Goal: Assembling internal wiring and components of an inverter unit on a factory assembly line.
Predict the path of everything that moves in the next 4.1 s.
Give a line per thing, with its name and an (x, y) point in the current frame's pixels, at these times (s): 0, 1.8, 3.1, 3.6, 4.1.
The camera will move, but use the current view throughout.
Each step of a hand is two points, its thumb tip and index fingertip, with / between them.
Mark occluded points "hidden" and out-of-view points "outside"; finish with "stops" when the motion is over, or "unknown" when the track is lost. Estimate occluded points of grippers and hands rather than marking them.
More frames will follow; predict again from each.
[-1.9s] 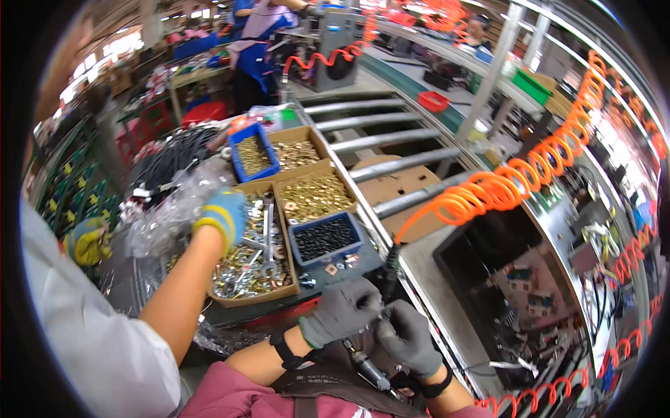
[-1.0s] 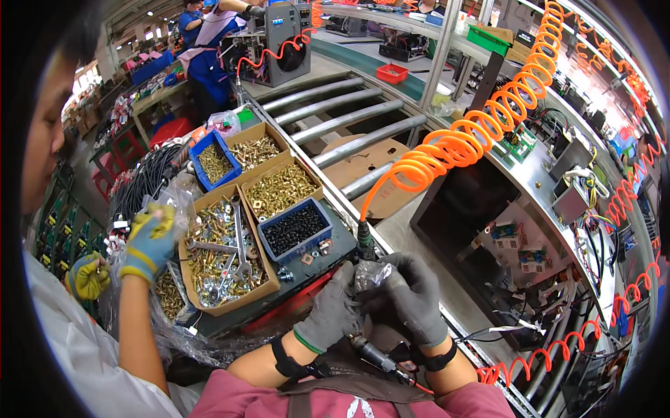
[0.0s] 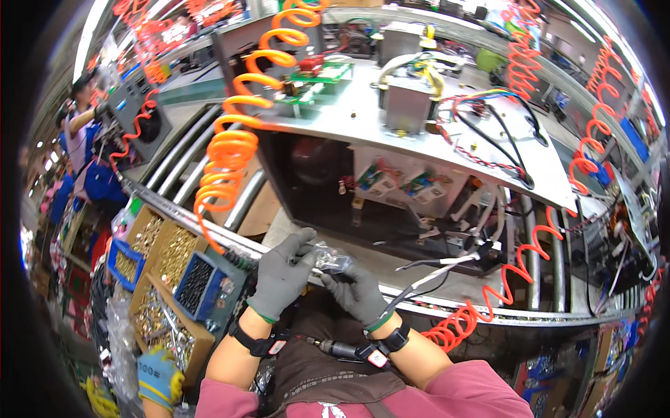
pneumatic screwdriver: (343, 350) (343, 350) (343, 350) (343, 350) (370, 353)
small clear plastic bag: (332, 258) (341, 301) (336, 296) (328, 303) (283, 346)
left hand: (312, 257)/(311, 236) (361, 273)/(355, 256) (349, 266)/(343, 256) (338, 274)/(334, 266) (281, 314)/(274, 301)
right hand: (343, 264)/(332, 253) (375, 254)/(359, 245) (380, 278)/(385, 251) (385, 272)/(397, 245) (372, 354)/(377, 342)

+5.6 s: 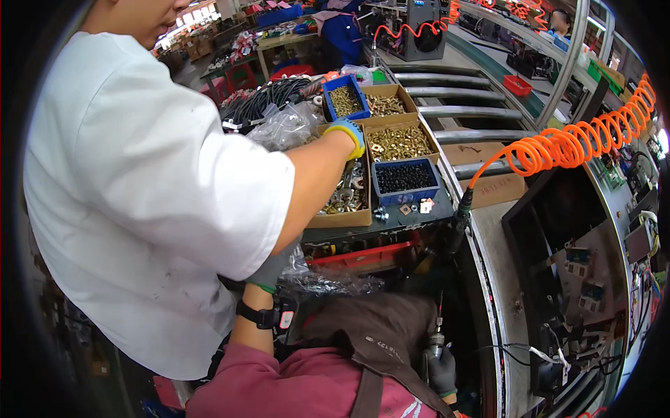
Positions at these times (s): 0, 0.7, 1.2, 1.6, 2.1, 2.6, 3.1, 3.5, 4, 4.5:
pneumatic screwdriver: (435, 353) (424, 356) (436, 374) (452, 382) (465, 369) (463, 373) (470, 394) (475, 399) (489, 398) (494, 405)
single screw with washer: hidden hidden hidden hidden (502, 299) (509, 294) (534, 318) (541, 328) hidden hidden
left hand: (299, 230)/(289, 217) (379, 272)/(378, 264) (436, 293)/(438, 289) (503, 309)/(510, 302) (503, 302)/(500, 296) (515, 292)/(512, 293) (543, 314)/(527, 323) (552, 326)/(537, 331) (561, 330)/(548, 327) (569, 333)/(554, 331)
right hand: (426, 352)/(431, 350) (410, 363)/(421, 358) (416, 383)/(436, 374) (431, 382)/(445, 380) (444, 369)/(453, 371) (435, 377)/(458, 369) (438, 395)/(467, 383) (443, 401)/(472, 391) (455, 402)/(486, 391) (462, 405)/(496, 395)

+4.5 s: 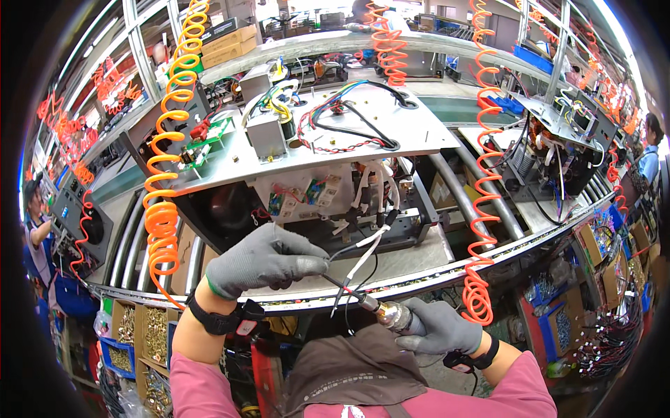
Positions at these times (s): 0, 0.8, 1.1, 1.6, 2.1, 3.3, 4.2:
pneumatic screwdriver: (402, 320) (405, 310) (408, 316) (404, 317) (399, 319) (381, 312) (361, 309)
single screw with washer: hidden (347, 233) (353, 237) (353, 235) (345, 237) (335, 230) (322, 220)
left hand: (324, 260)/(323, 269) (313, 212)/(306, 206) (313, 207)/(308, 202) (316, 220)/(310, 211) (305, 199)/(297, 190) (314, 222)/(316, 227) (306, 219)/(317, 218)
right hand: (398, 346)/(398, 309) (397, 335)/(403, 304) (398, 340)/(404, 310) (394, 339)/(400, 312) (392, 342)/(396, 318) (374, 329)/(373, 319) (356, 325)/(354, 322)

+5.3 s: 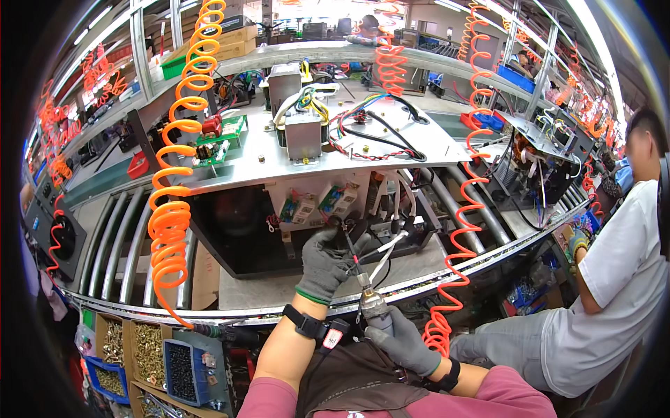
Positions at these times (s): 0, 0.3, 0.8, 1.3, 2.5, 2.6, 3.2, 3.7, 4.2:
pneumatic screwdriver: (377, 312) (376, 313) (380, 311) (386, 303) (386, 298) (386, 297) (382, 297) (381, 299) (394, 322)
left hand: (328, 231)/(342, 219) (329, 226)/(340, 214) (328, 222)/(338, 212) (338, 209)/(344, 203) (337, 200)/(352, 207) (337, 200)/(352, 206) (336, 198)/(352, 205) (338, 199)/(353, 206) (306, 272)/(300, 266)
right hand: (366, 332)/(374, 314) (365, 330)/(372, 313) (373, 325)/(369, 317) (389, 298)/(372, 303) (388, 277)/(362, 295) (388, 277)/(362, 295) (378, 279)/(359, 293) (377, 278)/(359, 292) (389, 325)/(379, 318)

